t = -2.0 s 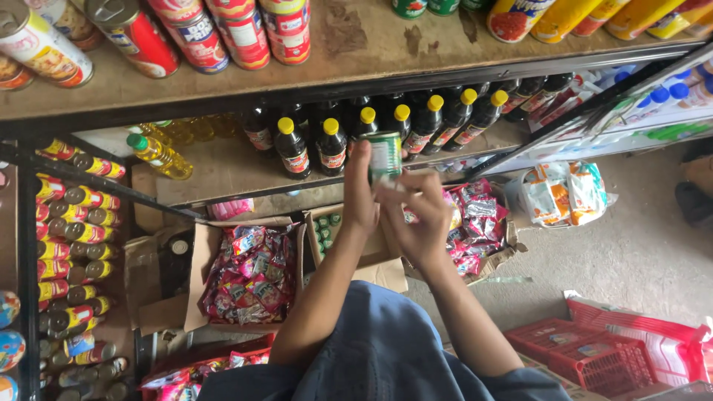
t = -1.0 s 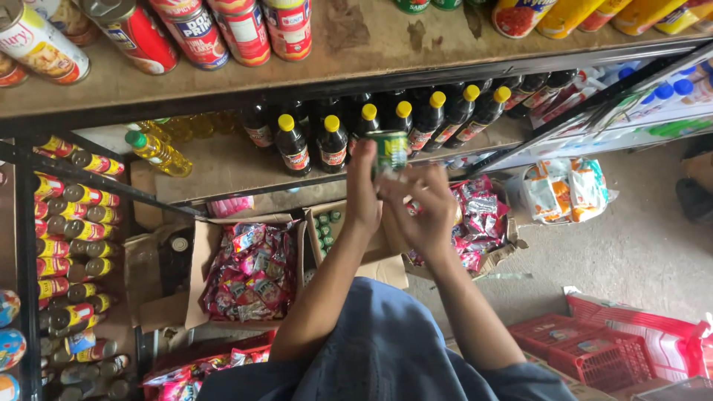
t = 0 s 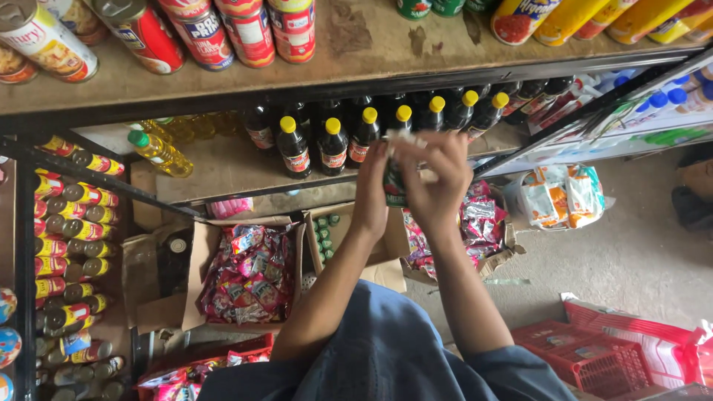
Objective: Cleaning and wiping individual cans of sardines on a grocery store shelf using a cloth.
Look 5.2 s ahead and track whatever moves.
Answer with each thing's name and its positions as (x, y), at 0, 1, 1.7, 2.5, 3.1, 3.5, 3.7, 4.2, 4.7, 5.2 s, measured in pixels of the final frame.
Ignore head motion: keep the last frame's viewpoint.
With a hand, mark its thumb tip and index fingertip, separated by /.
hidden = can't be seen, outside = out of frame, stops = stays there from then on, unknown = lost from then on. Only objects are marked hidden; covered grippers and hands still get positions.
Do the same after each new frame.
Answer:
green sardine can: (394, 178) (461, 207) (445, 167) (485, 179) (507, 190) (490, 188) (503, 206) (500, 199) (491, 191) (492, 192)
small white cloth: (401, 139) (490, 173) (447, 195) (490, 208) (523, 198) (510, 209) (533, 180) (529, 196) (503, 217) (506, 215)
left hand: (390, 145)/(396, 130) (474, 169)/(484, 162) (442, 150)/(446, 148) (468, 166)/(484, 177) (512, 175)/(498, 164) (486, 177)/(477, 164) (506, 184)/(510, 169) (500, 183)/(502, 179) (478, 175)/(484, 175) (487, 176)/(490, 175)
right hand: (398, 147)/(394, 147) (477, 181)/(484, 175) (442, 201)/(447, 196) (483, 217)/(485, 210) (517, 201)/(522, 200) (505, 213)/(511, 210) (527, 191)/(532, 185) (523, 205)/(529, 199) (499, 224)/(502, 217) (499, 223)/(505, 216)

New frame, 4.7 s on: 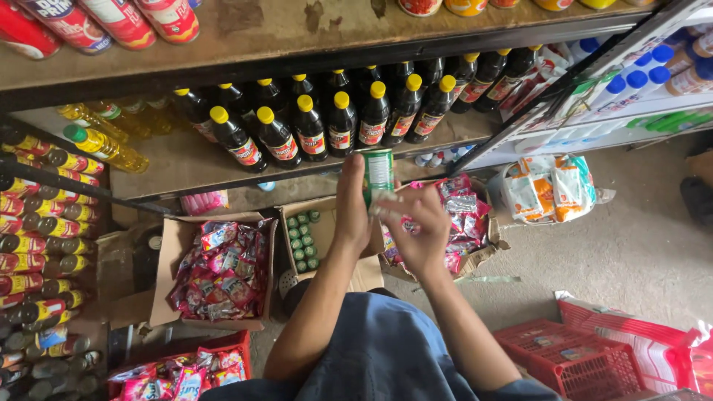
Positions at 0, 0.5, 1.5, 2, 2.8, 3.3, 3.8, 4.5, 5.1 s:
green sardine can: (379, 176) (385, 178) (400, 188) (407, 189) (401, 187) (397, 187) (389, 179) (396, 185) (389, 179)
small white cloth: (382, 202) (383, 199) (411, 181) (404, 197) (410, 184) (404, 183) (406, 181) (398, 200) (407, 185)
left hand: (358, 158)/(375, 159) (368, 159)/(389, 160) (419, 195)/(412, 163) (420, 191)/(415, 166) (414, 186)/(408, 160) (412, 187)/(405, 160) (405, 178)/(395, 152) (395, 191)/(402, 162) (401, 182)/(396, 155)
right hand: (378, 210)/(380, 202) (377, 208)/(381, 201) (418, 189)/(406, 180) (411, 205)/(397, 203) (411, 190)/(404, 189) (408, 190)/(398, 193) (416, 184)/(405, 192) (403, 201)/(397, 210) (420, 173)/(415, 174)

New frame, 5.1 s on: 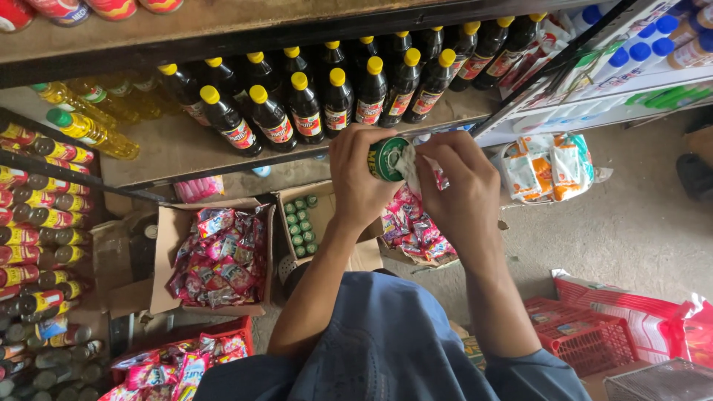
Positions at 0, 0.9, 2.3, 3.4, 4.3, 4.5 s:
small white cloth: (408, 165) (397, 162) (411, 178) (378, 166) (377, 163) (389, 154)
left hand: (401, 162)/(396, 133) (409, 168)/(407, 139) (416, 167)/(393, 134) (372, 126)/(401, 139) (373, 134)/(398, 146) (366, 126)/(390, 136)
right hand: (422, 152)/(416, 153) (405, 163)/(391, 167) (422, 183)/(402, 191) (388, 169)/(379, 164) (387, 160)/(383, 164) (401, 152)/(393, 154)

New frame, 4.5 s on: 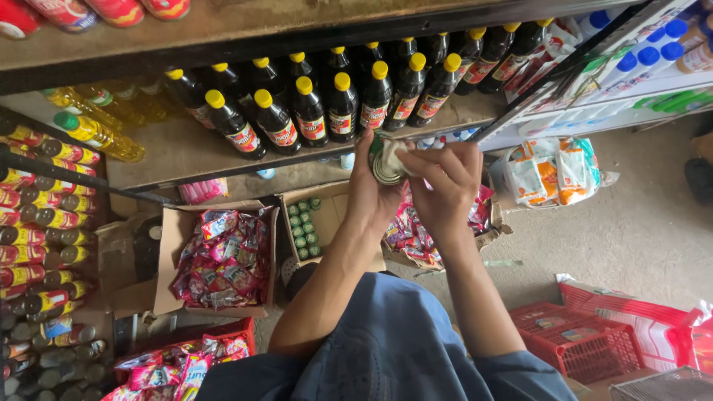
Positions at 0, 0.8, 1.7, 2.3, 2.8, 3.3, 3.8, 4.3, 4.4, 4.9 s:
green sardine can: (388, 160) (392, 161) (382, 157) (379, 153) (375, 157) (376, 148) (363, 151) (363, 129) (350, 119) outside
small white cloth: (396, 157) (386, 154) (383, 153) (381, 157) (382, 154) (356, 166) (368, 152) (344, 147) (377, 117) (366, 29)
left hand: (371, 129)/(396, 139) (376, 132)/(400, 140) (364, 126)/(391, 135) (363, 129)/(386, 139) (355, 127)/(381, 136) (358, 126)/(386, 136) (344, 122)/(371, 131) (358, 101)/(384, 114) (337, 87)/(341, 92) outside
right hand: (407, 155)/(400, 158) (396, 152)/(389, 152) (392, 149)/(384, 153) (382, 154)/(380, 158) (391, 153)/(388, 154) (369, 165)/(358, 165) (379, 152)/(373, 157) (357, 148)/(349, 148) (379, 117)/(382, 114) (369, 36)/(370, 24)

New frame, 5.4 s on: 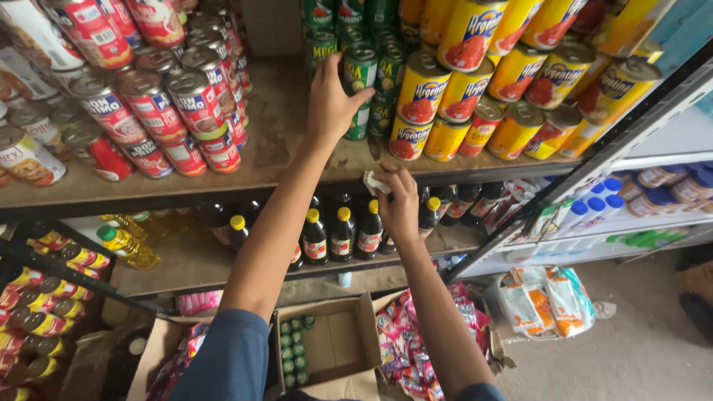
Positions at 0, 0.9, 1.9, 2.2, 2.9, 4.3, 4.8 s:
small white cloth: (374, 183) (361, 283) (340, 335) (344, 350) (340, 340) (289, 371) (303, 356)
green sardine can: (309, 322) (309, 322) (309, 322) (321, 317) (321, 321) (280, 345) (297, 340)
left hand: (372, 89)/(344, 57) (357, 294)/(360, 273) (334, 334)/(333, 327) (322, 325)/(321, 321) (322, 330)/(320, 315) (277, 320)/(307, 303) (299, 315)/(314, 304)
right hand: (380, 188)/(377, 178) (370, 287)/(359, 269) (335, 339)/(339, 327) (341, 353)/(345, 345) (338, 343)/(340, 335) (292, 375)/(286, 376) (312, 360)/(295, 360)

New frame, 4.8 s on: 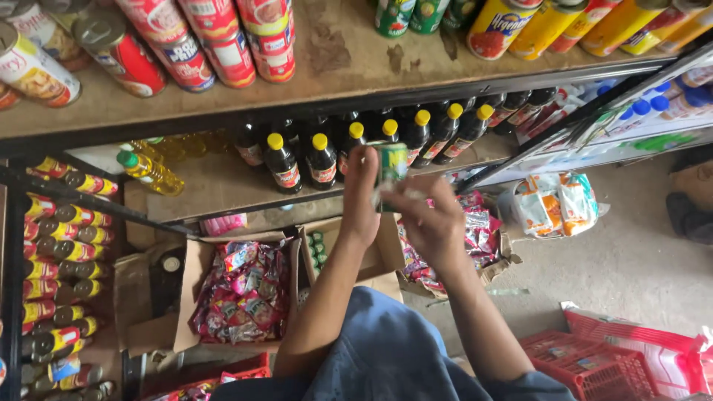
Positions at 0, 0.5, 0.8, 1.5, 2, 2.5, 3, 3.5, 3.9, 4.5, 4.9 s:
small white cloth: (390, 194) (391, 157) (375, 194) (391, 153) (371, 176) (373, 180) (372, 204) (376, 183) (367, 186) (376, 160) (377, 162)
green sardine can: (390, 172) (391, 186) (377, 162) (389, 190) (377, 183) (379, 170) (374, 170) (382, 175) (374, 170) (379, 195) (376, 190)
left hand: (375, 153)/(382, 147) (379, 154)/(390, 152) (354, 147)/(369, 140) (374, 158)/(395, 154) (360, 162)/(381, 159) (369, 152)/(381, 141) (354, 155)/(367, 163) (362, 157)/(371, 146) (354, 153)/(357, 145) (375, 172)/(378, 153) (368, 162)/(376, 148)
right hand: (399, 199)/(384, 197) (404, 160)/(391, 160) (384, 194)/(374, 196) (397, 162)/(391, 161) (379, 187)/(372, 186) (386, 187)/(375, 188) (376, 206)/(367, 208) (387, 188)/(378, 189) (382, 194)/(370, 194) (385, 166)/(377, 166) (381, 167)/(378, 165)

